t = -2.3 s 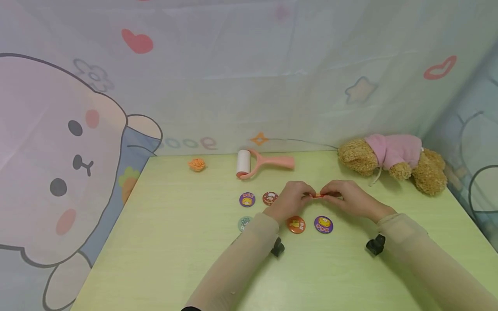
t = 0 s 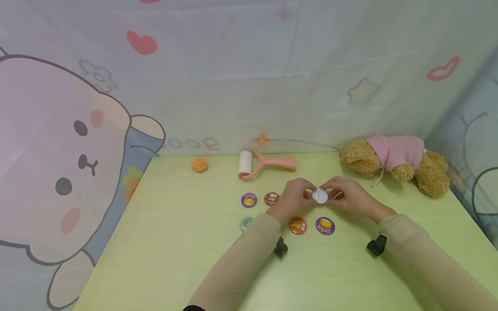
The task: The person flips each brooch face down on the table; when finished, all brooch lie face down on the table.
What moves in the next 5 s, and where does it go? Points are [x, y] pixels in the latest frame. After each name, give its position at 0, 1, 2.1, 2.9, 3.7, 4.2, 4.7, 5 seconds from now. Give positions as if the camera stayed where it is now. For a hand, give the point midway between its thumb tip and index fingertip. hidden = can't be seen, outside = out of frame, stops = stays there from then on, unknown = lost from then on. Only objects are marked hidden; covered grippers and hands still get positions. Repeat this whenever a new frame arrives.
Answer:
left hand: [310, 193] [312, 196] [310, 195] [282, 182] [279, 194] [282, 196] stops
right hand: [316, 194] [316, 195] [316, 195] [313, 194] [298, 194] [295, 194] stops

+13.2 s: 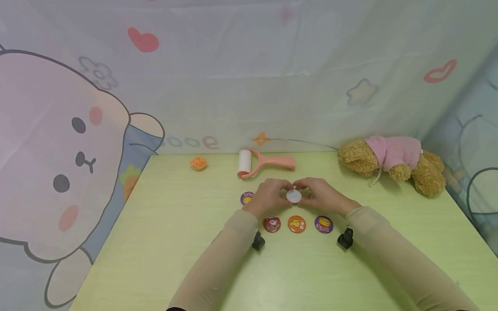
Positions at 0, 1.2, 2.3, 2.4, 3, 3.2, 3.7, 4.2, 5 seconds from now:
left hand: [288, 194] [288, 195] [287, 195] [285, 194] [272, 192] [268, 193] [261, 195] stops
right hand: [290, 191] [293, 194] [293, 194] [292, 193] [283, 191] [280, 190] [274, 193] stops

